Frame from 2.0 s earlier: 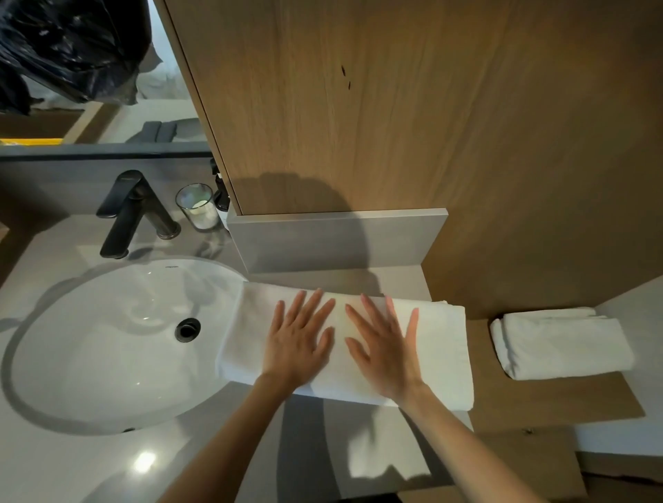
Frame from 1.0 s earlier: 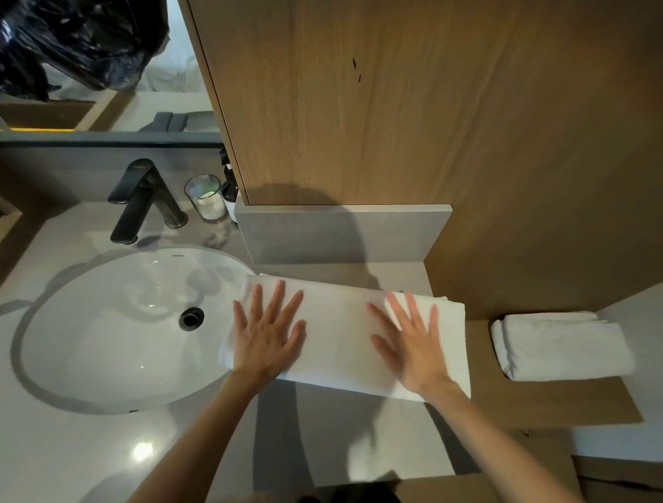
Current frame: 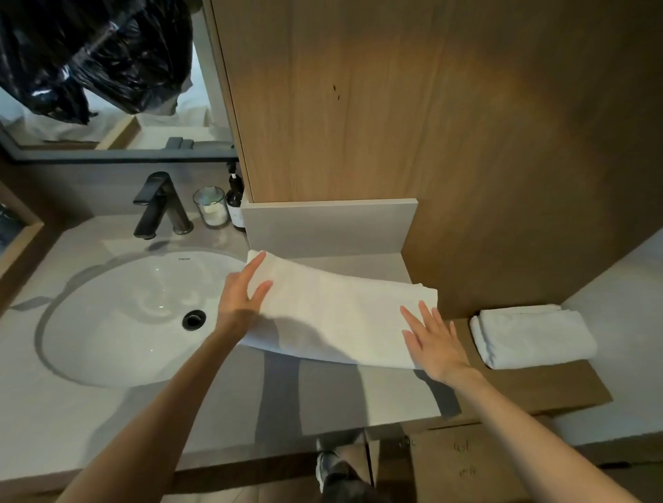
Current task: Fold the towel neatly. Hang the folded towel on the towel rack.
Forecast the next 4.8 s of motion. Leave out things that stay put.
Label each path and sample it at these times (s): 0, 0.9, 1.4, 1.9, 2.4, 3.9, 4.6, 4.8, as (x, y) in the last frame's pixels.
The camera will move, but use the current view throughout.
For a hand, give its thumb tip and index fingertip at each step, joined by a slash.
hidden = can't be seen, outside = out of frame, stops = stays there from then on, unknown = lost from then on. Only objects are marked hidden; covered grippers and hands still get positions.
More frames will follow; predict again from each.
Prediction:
white hand towel: (337, 316) (474, 270) outside outside hidden hidden hidden hidden
left hand: (268, 279)/(262, 254) (597, 98)/(569, 69) outside outside unknown
right hand: (404, 330)/(403, 305) (574, 135)/(556, 139) outside unknown

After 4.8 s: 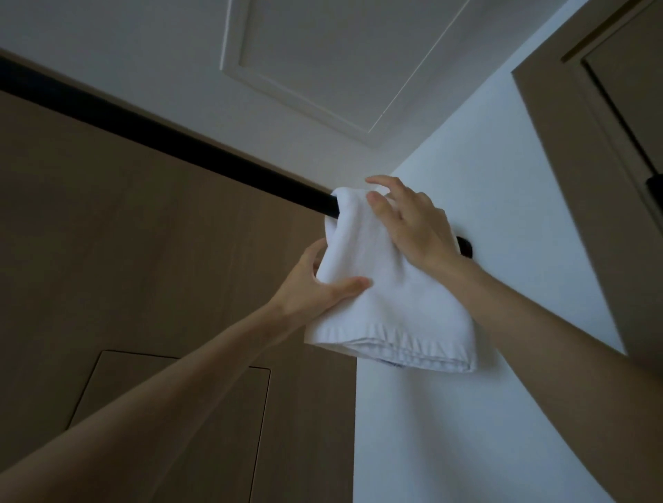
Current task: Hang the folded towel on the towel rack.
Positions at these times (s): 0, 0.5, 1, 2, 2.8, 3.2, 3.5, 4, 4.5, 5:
white hand towel: (392, 285) (385, 287) (381, 264) (391, 260) (403, 256) (402, 257) (404, 259) (406, 261) (430, 261) (430, 261)
left hand: (374, 278)/(340, 239) (367, 271)/(358, 250) (336, 296)/(331, 274) (352, 349)/(350, 274) (377, 295)/(351, 268) (368, 304)/(343, 268) (368, 302)/(350, 271) (367, 310)/(345, 270) (300, 350)/(288, 276) unknown
right hand: (374, 189)/(367, 180) (374, 231)/(378, 185) (366, 287)/(366, 217) (448, 290)/(404, 223) (401, 357)/(389, 275) (370, 325)/(405, 272) (391, 319)/(410, 276) (414, 334)/(406, 283) (429, 415)/(424, 318) unknown

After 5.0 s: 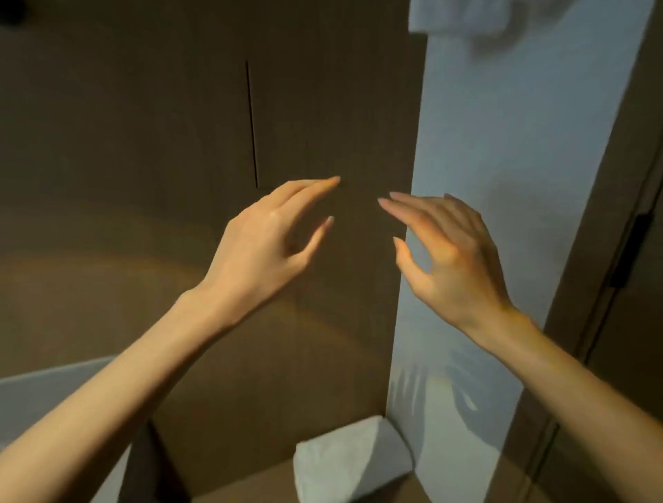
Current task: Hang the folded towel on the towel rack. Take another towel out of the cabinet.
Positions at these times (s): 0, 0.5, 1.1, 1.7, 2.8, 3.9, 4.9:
left hand: (330, 218)/(339, 174) (277, 472)/(280, 428) outside outside outside outside outside
right hand: (397, 239)/(389, 199) (356, 485)/(343, 450) outside outside outside outside outside

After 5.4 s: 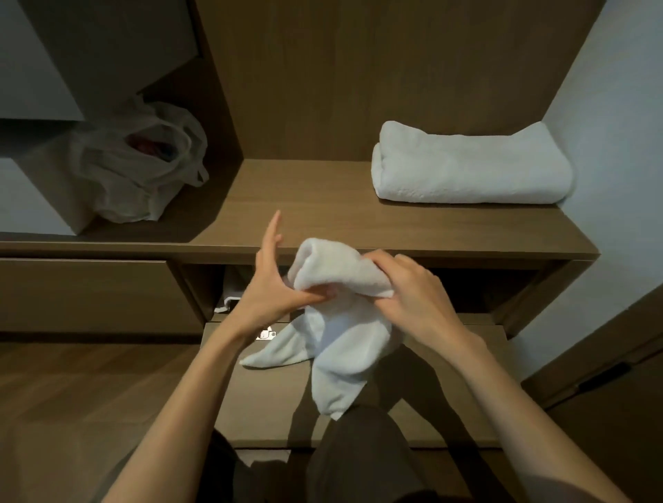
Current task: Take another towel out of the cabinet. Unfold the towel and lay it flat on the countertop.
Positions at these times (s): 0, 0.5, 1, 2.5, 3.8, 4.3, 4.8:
white hand towel: (344, 316) (369, 271) outside hidden hidden outside outside
left hand: (337, 295)/(291, 211) (350, 243)/(351, 227) outside unknown
right hand: (369, 289)/(359, 266) (391, 215)/(402, 186) outside unknown

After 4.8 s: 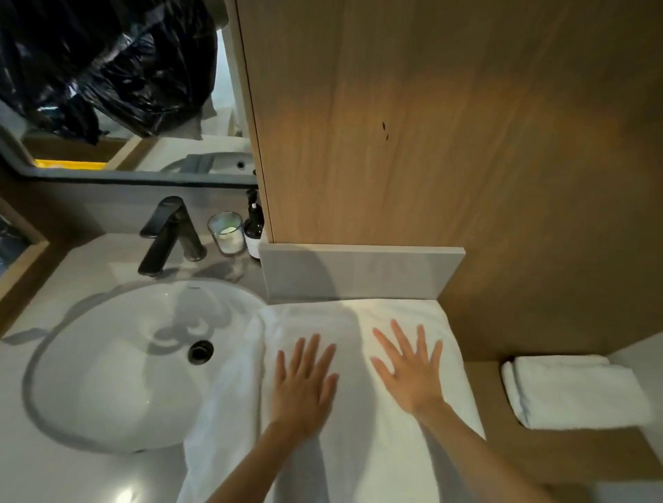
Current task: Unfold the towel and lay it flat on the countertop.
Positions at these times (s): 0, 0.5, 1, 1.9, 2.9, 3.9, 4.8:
white hand towel: (347, 404) (331, 423) (321, 434) (350, 475) (360, 430) (358, 439) (347, 449)
left hand: (332, 382)/(329, 357) (295, 380)/(302, 350) (220, 392)/(187, 381) (363, 403)/(373, 386) (392, 340)/(395, 338) (377, 357)/(377, 350) (393, 359)/(387, 338)
right hand: (375, 358)/(377, 332) (353, 394)/(353, 358) (337, 407)/(339, 373) (383, 450)/(370, 437) (366, 418)/(367, 431) (405, 340)/(405, 330) (398, 341)/(389, 336)

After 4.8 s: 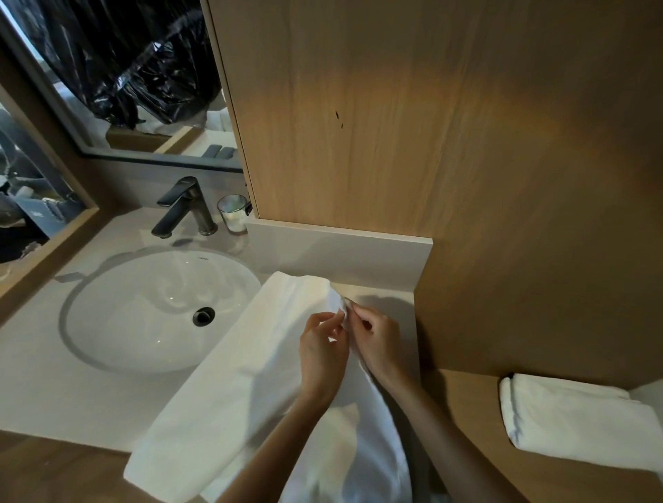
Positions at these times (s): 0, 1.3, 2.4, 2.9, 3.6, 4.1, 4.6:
white hand towel: (285, 394) outside outside outside (292, 421) (314, 370) (313, 356)
left hand: (341, 326)/(341, 309) outside/(318, 465) outside (61, 502)/(77, 483) (189, 310)/(205, 289) (245, 278)/(254, 267) (320, 309)/(318, 290)
right hand: (348, 312)/(344, 308) outside outside outside (432, 343)/(434, 333) (415, 310)/(409, 309) (321, 308)/(324, 295)

